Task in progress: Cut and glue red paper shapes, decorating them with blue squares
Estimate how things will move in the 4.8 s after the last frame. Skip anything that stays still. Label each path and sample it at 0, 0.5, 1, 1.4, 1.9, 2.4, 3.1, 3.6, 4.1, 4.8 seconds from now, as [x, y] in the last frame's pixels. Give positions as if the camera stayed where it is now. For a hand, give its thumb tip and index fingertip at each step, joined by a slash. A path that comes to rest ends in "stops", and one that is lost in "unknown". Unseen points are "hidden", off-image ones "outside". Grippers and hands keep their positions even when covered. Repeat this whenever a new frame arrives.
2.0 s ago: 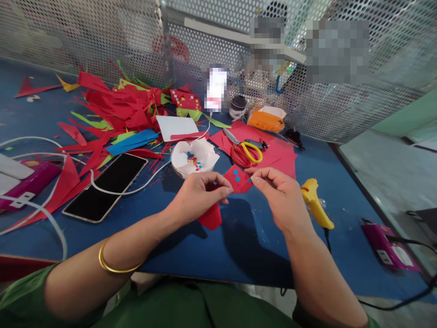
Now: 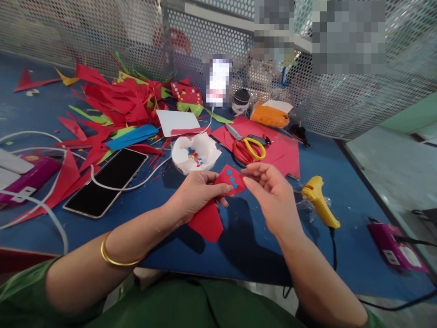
red bow-shaped paper cutout: [215, 201] [215, 202] [216, 200] [217, 201] [216, 201] [219, 208] [216, 201] [216, 201] [219, 208] [248, 167]
small blue paper square: [236, 186] [235, 187] [238, 185] [237, 188] [240, 193] [243, 198] [241, 193] [239, 189] [242, 201] [242, 207]
left hand: [235, 187]/[232, 191] [233, 188]/[232, 191] [233, 180]/[229, 189] [232, 184]/[231, 191] [233, 183]/[231, 191] [235, 194]/[233, 202] [234, 185]/[230, 192] [234, 185]/[230, 193] [237, 195]/[235, 204] [220, 159]/[210, 153]
right hand: [244, 179]/[246, 171] [236, 187]/[237, 175] [239, 184]/[239, 175] [236, 188]/[237, 178] [234, 188]/[237, 179] [238, 183]/[241, 173] [235, 187]/[237, 178] [239, 184]/[237, 177] [241, 179]/[241, 174] [277, 159]/[282, 155]

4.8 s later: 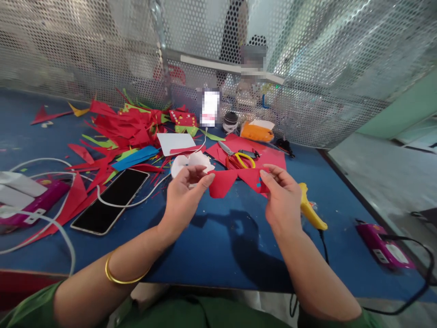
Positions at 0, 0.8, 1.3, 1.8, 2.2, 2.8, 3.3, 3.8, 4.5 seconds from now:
red bow-shaped paper cutout: [238, 179] [227, 201] [227, 204] [222, 209] [227, 209] [224, 195] [217, 195] stops
yellow hot glue gun: [309, 207] [301, 199] [330, 197] [241, 186] [244, 189] [253, 205] [243, 209] stops
small blue paper square: [236, 215] [235, 222] [233, 229] [224, 233] [230, 234] hidden hidden hidden hidden
left hand: [213, 173]/[205, 168] [211, 180]/[213, 179] [214, 182]/[212, 183] [216, 188]/[215, 192] [220, 193]/[222, 196] [216, 187]/[216, 190] stops
right hand: [260, 170]/[266, 166] [306, 210]/[308, 206] [312, 203]/[321, 207] [221, 199]/[229, 195] [226, 201]/[232, 197] [237, 212]/[241, 212] [227, 214]/[238, 220] [226, 214]/[240, 221] [227, 215]/[241, 222]

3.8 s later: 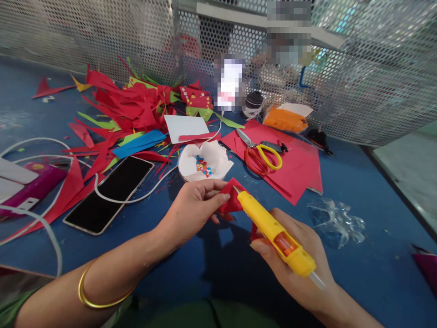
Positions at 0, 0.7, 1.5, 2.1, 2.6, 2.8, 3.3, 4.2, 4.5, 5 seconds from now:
red bow-shaped paper cutout: [235, 200] [235, 201] [235, 201] [235, 201] [235, 201] [235, 201] [237, 201] [250, 208] [249, 206] [277, 244]
yellow hot glue gun: [273, 231] [274, 231] [274, 230] [274, 230] [274, 231] [275, 234] [278, 233] [284, 221] [286, 217] [347, 192]
small blue paper square: hidden hidden hidden hidden hidden hidden hidden [258, 235] [255, 234] [282, 293]
left hand: [236, 195]/[238, 192] [236, 194]/[237, 192] [235, 195]/[237, 194] [236, 195]/[237, 192] [236, 193]/[237, 191] [235, 193]/[236, 189] [237, 194]/[237, 191] [235, 194]/[234, 191] [233, 197]/[234, 192] [245, 211]/[244, 209]

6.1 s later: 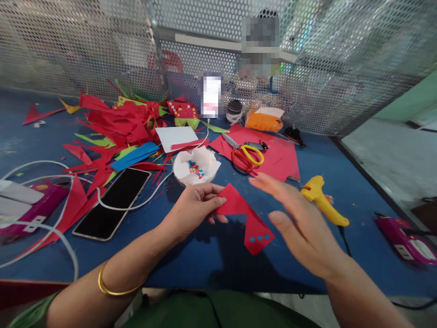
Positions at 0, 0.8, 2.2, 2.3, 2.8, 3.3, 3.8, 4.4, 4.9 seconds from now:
red bow-shaped paper cutout: [244, 212] [211, 215] [208, 212] [208, 213] [209, 213] [209, 210] [209, 203] [247, 203] [241, 197]
small blue paper square: [253, 240] [214, 238] [212, 235] [212, 235] [211, 236] [213, 234] [217, 227] [255, 230] [254, 218]
small blue paper square: hidden hidden hidden hidden hidden [202, 174] [210, 160] [237, 190] [236, 193]
left hand: [231, 199]/[232, 197] [191, 196]/[191, 184] [189, 198]/[192, 185] [189, 197]/[192, 185] [189, 198]/[192, 185] [188, 198]/[193, 186] [189, 193]/[191, 181] [229, 191]/[223, 179] [230, 193]/[230, 197]
right hand: [267, 209]/[257, 176] [204, 164]/[201, 169] [200, 172]/[197, 178] [201, 171]/[197, 177] [204, 171]/[201, 176] [200, 173]/[199, 174] [203, 160]/[205, 162] [238, 193]/[241, 194] [237, 191]/[239, 193]

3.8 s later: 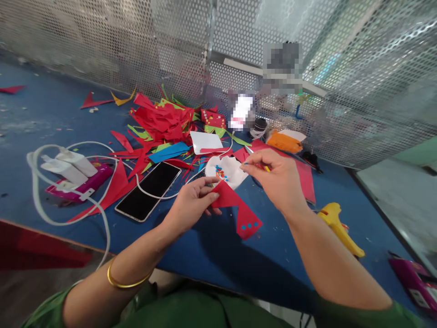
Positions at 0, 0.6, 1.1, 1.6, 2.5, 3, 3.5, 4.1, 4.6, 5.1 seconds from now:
red bow-shaped paper cutout: [238, 205] [275, 211] [267, 205] [255, 192] [260, 198] [266, 194] [266, 183] [266, 179] [268, 197] [265, 206]
small blue paper square: [244, 228] [280, 237] [278, 227] hidden hidden hidden [277, 204] [278, 204] [275, 219] [278, 232]
small blue paper square: [241, 167] [259, 199] [256, 201] [253, 198] [258, 197] [247, 220] [247, 220] [246, 219] [295, 231] [259, 201]
left hand: [223, 192]/[222, 182] [260, 198]/[254, 186] [257, 200]/[255, 203] [253, 194]/[252, 197] [256, 199]/[253, 202] [254, 193]/[251, 193] [248, 180]/[235, 173] [248, 178]/[238, 167] [254, 190]/[246, 180] [257, 201]/[248, 189]
right hand: [242, 166]/[244, 168] [268, 201]/[269, 202] [264, 199]/[265, 201] [264, 198]/[259, 200] [268, 196]/[262, 198] [285, 201]/[279, 196] [251, 223]/[248, 219] [249, 216]/[249, 220] [293, 226]/[296, 236] [261, 199]/[264, 204]

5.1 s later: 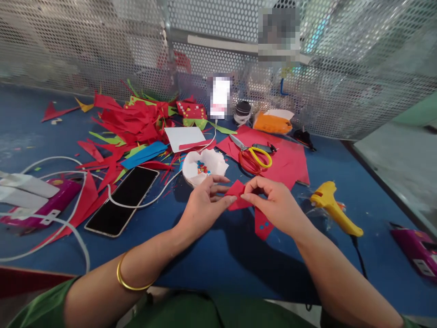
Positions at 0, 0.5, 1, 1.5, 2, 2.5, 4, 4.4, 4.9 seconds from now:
left hand: [237, 197]/[229, 185] [239, 201]/[241, 200] [240, 200]/[243, 202] [239, 197]/[239, 199] [239, 198]/[240, 199] [239, 199]/[239, 201] [239, 197]/[240, 198] [240, 198]/[239, 199] [235, 186]/[238, 201]
right hand: [243, 193]/[246, 199] [245, 192]/[248, 197] [241, 194]/[244, 200] [250, 187]/[251, 189] [243, 193]/[245, 198] [247, 192]/[250, 196] [242, 194]/[245, 198] [243, 192]/[245, 195] [242, 194]/[245, 190]

